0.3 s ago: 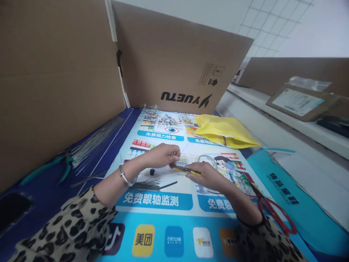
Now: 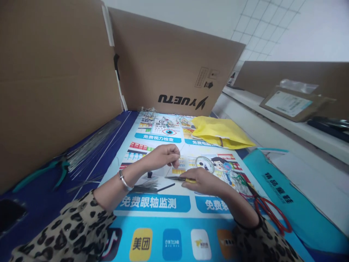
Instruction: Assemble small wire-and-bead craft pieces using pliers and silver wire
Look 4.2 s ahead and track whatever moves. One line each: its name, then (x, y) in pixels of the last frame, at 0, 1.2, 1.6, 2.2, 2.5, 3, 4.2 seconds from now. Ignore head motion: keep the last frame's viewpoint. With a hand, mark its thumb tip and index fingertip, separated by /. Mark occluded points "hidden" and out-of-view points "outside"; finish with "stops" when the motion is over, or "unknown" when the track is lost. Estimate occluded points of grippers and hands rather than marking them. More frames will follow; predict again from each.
yellow-handled pliers: (183, 179) hidden hidden hidden hidden hidden (179, 185)
silver wire craft piece: (179, 153) (194, 173) (198, 180) (193, 178) (194, 176) (196, 176) (211, 161)
left hand: (180, 157)/(178, 158) (197, 171)/(192, 175) (201, 182)/(194, 187) (196, 181)/(193, 184) (196, 187)/(193, 186) (195, 182)/(194, 185) (215, 163)/(209, 166)
right hand: (184, 185)/(178, 182) (198, 167)/(191, 165) (197, 174)/(197, 172) (200, 177)/(196, 175) (203, 175)/(201, 172) (203, 181)/(200, 177) (211, 157)/(211, 157)

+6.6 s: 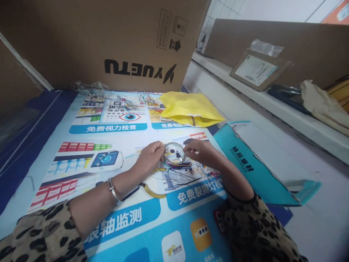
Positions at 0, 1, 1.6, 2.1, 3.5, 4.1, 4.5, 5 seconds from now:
right hand: (188, 154)/(183, 152) (180, 156)/(180, 159) (169, 153)/(169, 156) (170, 153)/(170, 156) (178, 151)/(174, 151) (172, 149)/(169, 147) (171, 148)/(169, 150) (168, 150)/(170, 152)

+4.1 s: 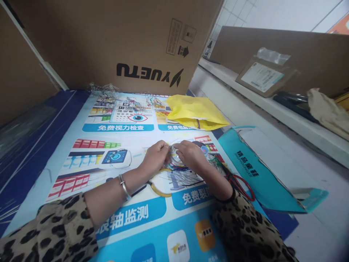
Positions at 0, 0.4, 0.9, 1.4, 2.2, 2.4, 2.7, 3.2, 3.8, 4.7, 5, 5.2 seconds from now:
silver wire craft piece: (171, 148) (172, 148) (171, 148) (173, 147) (177, 148) (177, 148) (177, 148) (177, 147) (179, 148) (174, 148) (175, 149) (177, 147)
left hand: (169, 148)/(168, 153) (169, 148)/(169, 153) (169, 148)/(169, 154) (170, 148)/(169, 154) (173, 150)/(172, 157) (173, 150)/(172, 157) (172, 149)/(172, 157) (172, 150)/(172, 156) (179, 152)/(178, 160) (174, 145)/(174, 151) (175, 146)/(173, 154) (176, 147)/(174, 155)
right hand: (178, 150)/(174, 149) (177, 150)/(175, 151) (174, 151)/(176, 154) (177, 149)/(176, 150) (188, 140)/(186, 143) (187, 140)/(185, 144) (188, 140)/(186, 144) (186, 143)/(185, 146) (183, 146)/(182, 147) (177, 152)/(178, 156) (180, 154)/(177, 155) (182, 149)/(179, 146)

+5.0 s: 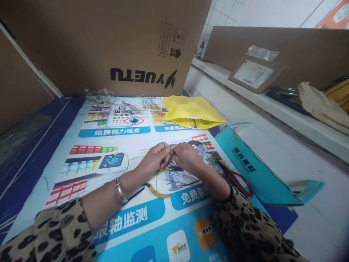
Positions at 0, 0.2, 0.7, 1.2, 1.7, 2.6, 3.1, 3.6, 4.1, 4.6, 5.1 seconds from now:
left hand: (171, 147)/(169, 155) (172, 148)/(171, 155) (173, 152)/(172, 160) (173, 151)/(170, 159) (173, 151)/(170, 159) (172, 154)/(172, 160) (172, 156)/(171, 161) (174, 152)/(172, 160) (176, 151)/(177, 157) (174, 150)/(174, 153) (167, 145)/(169, 149)
right hand: (177, 154)/(175, 155) (179, 149)/(175, 147) (182, 143)/(181, 141) (183, 145)/(181, 142) (183, 145)/(182, 143) (183, 146)/(182, 146) (183, 147)/(181, 147) (181, 145)/(180, 147) (177, 148)/(176, 153) (178, 146)/(175, 150) (175, 159)/(172, 161)

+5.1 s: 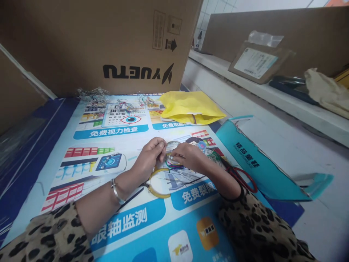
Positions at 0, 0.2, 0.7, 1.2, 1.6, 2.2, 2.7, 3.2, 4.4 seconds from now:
silver wire craft piece: (167, 150) (167, 150) (175, 148) stops
left hand: (165, 143)/(167, 147) (166, 144)/(167, 148) (173, 152)/(174, 156) (175, 154)/(174, 159) stops
right hand: (174, 157)/(172, 160) (176, 157)/(176, 161) (181, 144)/(179, 143) (178, 145)/(176, 148) (179, 144)/(178, 150) (178, 145)/(177, 149) (177, 144)/(177, 149) (177, 143)/(178, 151) (178, 144)/(179, 151)

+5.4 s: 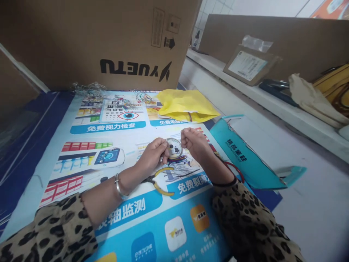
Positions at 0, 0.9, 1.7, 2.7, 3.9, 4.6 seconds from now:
silver wire craft piece: (170, 143) (176, 148) (169, 147) (171, 148) (175, 148) (176, 151)
left hand: (169, 144)/(168, 150) (174, 150)/(172, 155) (168, 146)/(169, 149) (169, 146)/(170, 151) (172, 150)/(173, 156) (175, 154)/(175, 161)
right hand: (185, 130)/(184, 134) (191, 138)/(189, 142) (179, 179)/(176, 172) (184, 166)/(181, 165) (183, 146)/(180, 147) (181, 145)/(179, 151)

